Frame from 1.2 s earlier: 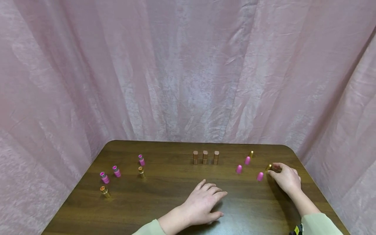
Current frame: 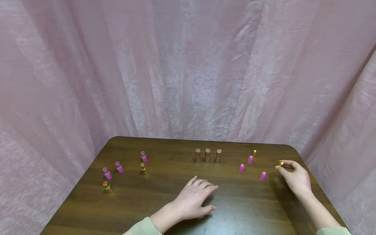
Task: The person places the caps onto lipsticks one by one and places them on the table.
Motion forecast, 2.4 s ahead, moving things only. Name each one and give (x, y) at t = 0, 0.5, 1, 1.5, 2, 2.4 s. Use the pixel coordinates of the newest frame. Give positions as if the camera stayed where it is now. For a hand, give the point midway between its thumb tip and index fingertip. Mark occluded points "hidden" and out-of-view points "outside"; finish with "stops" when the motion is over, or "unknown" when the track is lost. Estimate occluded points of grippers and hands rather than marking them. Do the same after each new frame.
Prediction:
gold lipstick cap: (280, 164) (264, 167) (236, 177) (232, 178) stops
left hand: (215, 196) (199, 187) (168, 177) (151, 175) (141, 167) (143, 169)
right hand: (276, 164) (259, 165) (232, 175) (229, 178) stops

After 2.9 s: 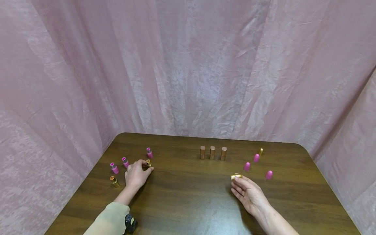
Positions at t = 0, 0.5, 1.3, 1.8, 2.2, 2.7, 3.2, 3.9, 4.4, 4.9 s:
gold lipstick cap: (236, 176) (238, 176) (239, 174) (230, 171) (222, 172) (217, 174) (216, 174) (212, 178) (198, 169) (191, 155)
gold lipstick base: (149, 164) (157, 161) (182, 165) (201, 169) (206, 171) (206, 173) (207, 174) (205, 178) (195, 172) (190, 159)
left hand: (149, 166) (156, 163) (179, 166) (198, 170) (203, 171) (204, 174) (206, 175) (204, 178) (195, 172) (189, 159)
right hand: (234, 176) (236, 176) (237, 174) (229, 169) (222, 170) (217, 172) (215, 174) (211, 176) (216, 178) (235, 182)

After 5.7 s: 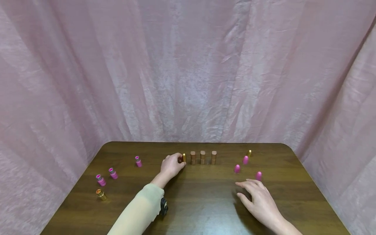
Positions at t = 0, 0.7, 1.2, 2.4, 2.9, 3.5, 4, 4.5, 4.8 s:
pink lipstick cap: (258, 176) (258, 176) (258, 176) (258, 175) (259, 173) (248, 173) (243, 175) stops
left hand: (183, 161) (175, 162) (182, 178) (198, 202) (193, 197) (170, 183) (153, 175) (140, 169) (136, 166)
right hand: (235, 188) (251, 180) (262, 173) (255, 175) (254, 172) (245, 172) (240, 174) stops

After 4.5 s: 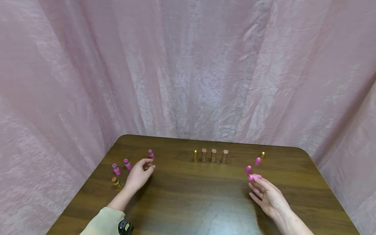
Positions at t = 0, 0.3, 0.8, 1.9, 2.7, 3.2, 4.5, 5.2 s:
pink lipstick cap: (255, 177) (255, 177) (256, 179) (260, 181) (258, 179) (258, 179) (236, 175) (222, 175)
pink lipstick base: (151, 155) (151, 155) (151, 154) (152, 154) (159, 156) (162, 160) (204, 171) (209, 174)
left hand: (153, 163) (148, 159) (149, 156) (151, 156) (159, 156) (161, 160) (202, 172) (207, 175)
right hand: (252, 176) (252, 176) (254, 178) (257, 179) (257, 178) (255, 177) (234, 173) (221, 175)

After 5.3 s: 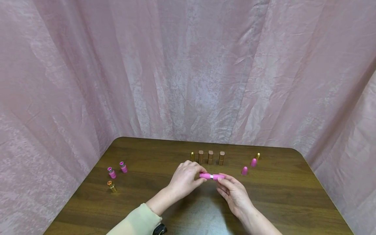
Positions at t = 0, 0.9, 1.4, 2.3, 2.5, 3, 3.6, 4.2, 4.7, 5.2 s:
pink lipstick cap: (219, 177) (217, 177) (217, 177) (184, 159) (183, 155) stops
pink lipstick base: (206, 176) (206, 176) (206, 176) (184, 164) (184, 160) stops
left hand: (204, 176) (205, 177) (206, 178) (183, 165) (183, 160) (182, 160) (176, 168) (199, 188) (208, 198) (207, 200)
right hand: (217, 176) (215, 175) (214, 175) (222, 176) (231, 176) (239, 177) (262, 167) (264, 159) (257, 156) (256, 155)

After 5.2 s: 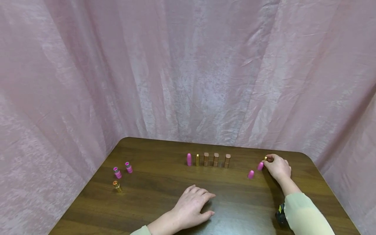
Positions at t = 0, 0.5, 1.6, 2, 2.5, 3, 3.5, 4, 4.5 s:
gold lipstick cap: (266, 159) (275, 159) (259, 186) (258, 187) (258, 188) (257, 188) (257, 188) (256, 188) (247, 183)
gold lipstick base: (117, 186) (117, 186) (117, 186) (117, 185) (116, 184) (117, 184) (124, 180) (155, 174) (182, 173)
left hand: (212, 203) (209, 199) (172, 182) (127, 165) (116, 183) (117, 185) (125, 183) (152, 176) (178, 174)
right hand: (262, 159) (270, 159) (256, 184) (254, 185) (255, 187) (254, 188) (254, 187) (251, 186) (243, 180)

